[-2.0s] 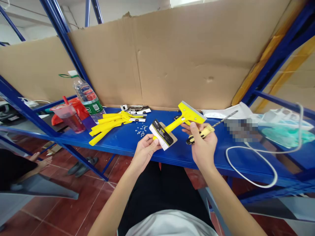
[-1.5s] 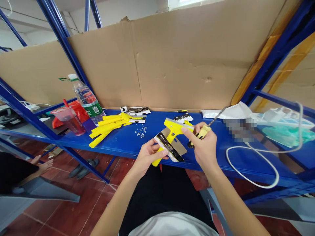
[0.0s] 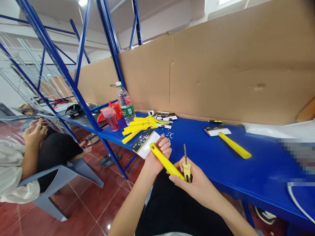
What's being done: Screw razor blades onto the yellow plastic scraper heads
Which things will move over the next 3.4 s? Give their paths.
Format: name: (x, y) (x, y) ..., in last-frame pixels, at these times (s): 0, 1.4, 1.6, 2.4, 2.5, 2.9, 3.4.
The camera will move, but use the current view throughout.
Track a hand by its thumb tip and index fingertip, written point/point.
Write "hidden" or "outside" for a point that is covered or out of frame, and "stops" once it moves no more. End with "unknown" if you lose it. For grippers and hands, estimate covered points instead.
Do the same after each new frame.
yellow-handled screwdriver: (187, 168) (190, 167) (197, 163) (237, 146) (235, 148) (252, 143) (251, 144)
yellow plastic scraper: (162, 159) (163, 161) (168, 154) (224, 140) (222, 142) (226, 145) (226, 145)
black and white card sleeve: (146, 143) (143, 146) (148, 141) (214, 132) (212, 131) (219, 132) (219, 132)
left hand: (163, 137)/(160, 138) (158, 136)/(158, 131) (154, 134)/(161, 128) (176, 138)/(184, 139) (183, 146)/(187, 145) (142, 120)/(143, 120) (144, 117)/(143, 115)
right hand: (170, 174)/(177, 172) (169, 172)/(180, 170) (178, 164)/(185, 165) (228, 146)/(235, 150) (224, 148)/(235, 153) (239, 139)/(251, 149) (236, 137)/(238, 149)

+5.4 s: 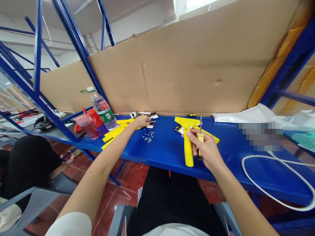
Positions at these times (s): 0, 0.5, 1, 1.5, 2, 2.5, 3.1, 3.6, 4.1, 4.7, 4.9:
yellow-handled screwdriver: (200, 136) (198, 137) (195, 137) (180, 142) (176, 145) (172, 149) (170, 153) (171, 152) (171, 152) stops
yellow plastic scraper: (188, 141) (187, 144) (184, 145) (173, 153) (168, 155) (168, 164) (170, 169) (172, 170) (177, 172) (180, 172) (181, 173)
yellow plastic clamp plate: hidden hidden (143, 114) (162, 141) (162, 140) (163, 142) stops
silver razor blade: hidden hidden (134, 106) (151, 138) (151, 138) (147, 139) (151, 140) (154, 143) (170, 142) (170, 140) (165, 146)
left hand: (151, 125)/(150, 123) (148, 121)/(150, 120) (141, 112)/(140, 110) (160, 139)/(158, 139) (156, 138)/(157, 140) (148, 136)/(145, 138) (154, 140)/(146, 135) (160, 142)/(159, 141) (160, 144)/(161, 143) (160, 145)/(159, 145) (159, 145)/(159, 142)
right hand: (186, 131)/(186, 133) (184, 132)/(184, 134) (181, 132)/(181, 135) (163, 143)/(169, 143) (161, 147)/(170, 153) (161, 148)/(162, 155) (159, 153)/(163, 164) (159, 153)/(164, 164) (159, 152)/(168, 168) (159, 151)/(162, 153) (158, 151)/(162, 154)

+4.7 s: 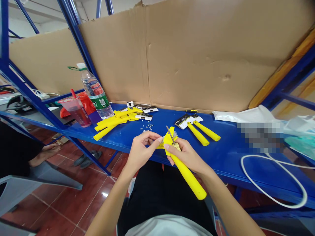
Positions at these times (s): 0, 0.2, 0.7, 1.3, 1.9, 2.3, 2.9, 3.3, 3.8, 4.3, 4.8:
yellow plastic clamp plate: (168, 138) (166, 139) (164, 144) (161, 133) (160, 132) (161, 132) (156, 131) (157, 135) (144, 130) (153, 129) (166, 137)
silver razor blade: (174, 135) (168, 141) (151, 157) hidden hidden (169, 135) (168, 137) (167, 140) (165, 139) (165, 138) hidden
left hand: (163, 139)/(161, 139) (162, 139)/(162, 136) (161, 149)/(166, 142) (162, 139)/(158, 125) (164, 142)/(157, 121) (165, 145)/(158, 121) (164, 146)/(157, 119) (163, 147)/(159, 124) (144, 129)/(136, 128) (148, 129)/(140, 132) (161, 135)/(155, 133)
right hand: (162, 146)/(164, 148) (161, 145)/(163, 149) (159, 152)/(160, 156) (161, 146)/(163, 151) (161, 144)/(164, 154) (162, 143)/(163, 153) (162, 144)/(161, 151) (162, 144)/(161, 151) (166, 137)/(164, 146) stops

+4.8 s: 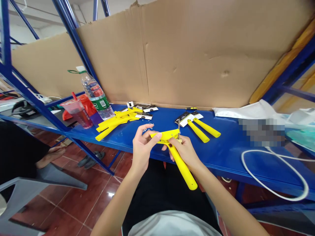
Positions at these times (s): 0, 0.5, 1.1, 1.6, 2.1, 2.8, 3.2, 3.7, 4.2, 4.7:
yellow-handled screwdriver: (179, 139) (178, 138) (177, 140) (177, 140) (176, 140) (176, 139) (176, 141) (173, 146) (174, 145) (175, 145)
yellow plastic scraper: (180, 162) (178, 162) (178, 163) (179, 163) (178, 164) (179, 164) (177, 164) (175, 166) stops
yellow plastic clamp plate: (165, 135) (165, 135) (164, 135) (164, 136) (164, 137) (165, 137) (166, 137) (164, 143) (165, 142) (166, 141)
left hand: (160, 133)/(155, 131) (164, 135)/(161, 133) (163, 138)/(164, 136) (163, 141)/(166, 135) (164, 143)/(166, 134) (162, 142)/(166, 135) (165, 145)/(168, 136) (162, 139)/(160, 140) (162, 139)/(161, 138) (161, 139)/(160, 137)
right hand: (165, 137)/(165, 143) (166, 136)/(164, 142) (163, 136)/(163, 143) (164, 138)/(161, 145) (162, 141)/(163, 146) (163, 142)/(165, 145) (163, 140)/(166, 147) (160, 146)/(160, 151) (161, 145)/(161, 151) (162, 144)/(161, 150)

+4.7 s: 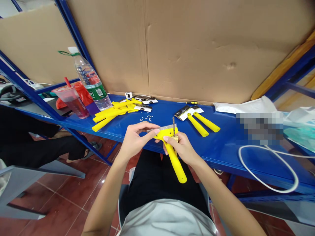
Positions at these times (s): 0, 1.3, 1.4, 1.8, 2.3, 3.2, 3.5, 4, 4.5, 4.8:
yellow-handled screwdriver: (175, 137) (173, 139) (173, 138) (175, 136) (178, 135) (186, 128) (185, 128) stops
yellow plastic scraper: (174, 158) (173, 159) (173, 159) (173, 155) (173, 154) (177, 145) stops
yellow plastic clamp plate: (166, 133) (163, 136) (163, 135) (163, 133) (167, 130) (177, 121) (177, 121) stops
silver razor blade: (167, 127) (164, 131) (164, 130) (164, 128) (167, 126) (177, 117) stops
left hand: (161, 131)/(160, 129) (157, 134)/(161, 131) (156, 132)/(160, 132) (160, 141)/(163, 128) (155, 135)/(157, 124) (142, 125)/(146, 123) (144, 126)/(146, 126) (141, 125)/(142, 126) (139, 124)/(143, 122) (144, 125)/(146, 124)
right hand: (162, 136)/(160, 142) (159, 138)/(158, 145) (160, 138)/(159, 145) (163, 135)/(164, 144) (166, 132)/(165, 140) (174, 122)/(170, 127) (174, 122)/(169, 127) (173, 122)/(169, 127) (173, 123)/(169, 128) (172, 123)/(170, 125)

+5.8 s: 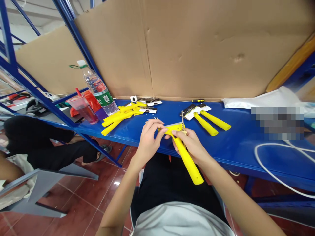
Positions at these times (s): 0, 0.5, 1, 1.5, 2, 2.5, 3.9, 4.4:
yellow-handled screwdriver: (184, 130) (185, 129) (187, 128) (189, 125) (188, 127) (187, 127) stops
yellow plastic scraper: (185, 153) (184, 152) (184, 150) (184, 146) (183, 146) stops
yellow plastic clamp plate: (172, 128) (171, 127) (175, 125) (178, 123) (176, 124) (175, 124) stops
silver razor blade: (172, 125) (171, 123) (175, 121) (178, 119) (177, 120) (176, 120) stops
left hand: (165, 128)/(166, 131) (163, 133)/(167, 132) (160, 131)/(166, 123) (168, 149)/(170, 134) (173, 174)/(174, 172) (172, 183)/(172, 182) unknown
right hand: (170, 131)/(170, 135) (171, 129)/(170, 135) (173, 127)/(172, 131) (176, 124)/(175, 129) (175, 125)/(175, 129) (174, 126)/(175, 128) (172, 127)/(172, 129) (173, 127)/(172, 130)

